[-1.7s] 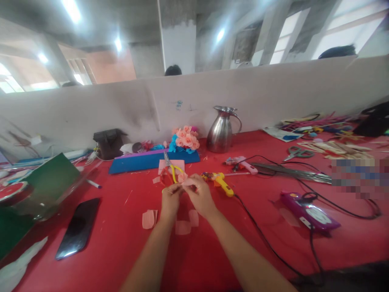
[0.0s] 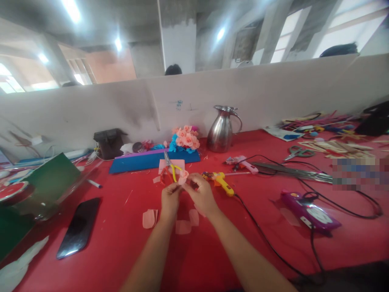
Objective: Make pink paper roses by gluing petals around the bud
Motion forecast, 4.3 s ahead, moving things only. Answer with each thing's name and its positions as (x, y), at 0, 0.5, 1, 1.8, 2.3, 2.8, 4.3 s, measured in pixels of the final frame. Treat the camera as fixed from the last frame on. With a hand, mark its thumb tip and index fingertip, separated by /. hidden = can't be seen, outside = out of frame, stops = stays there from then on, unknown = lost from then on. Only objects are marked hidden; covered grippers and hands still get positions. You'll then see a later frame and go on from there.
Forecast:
right hand: (183, 183)/(183, 181) (183, 183)/(183, 181) (185, 181)/(186, 181) (185, 181)/(185, 182) (185, 183)/(185, 186) (186, 183)/(185, 184) (191, 175)/(191, 177)

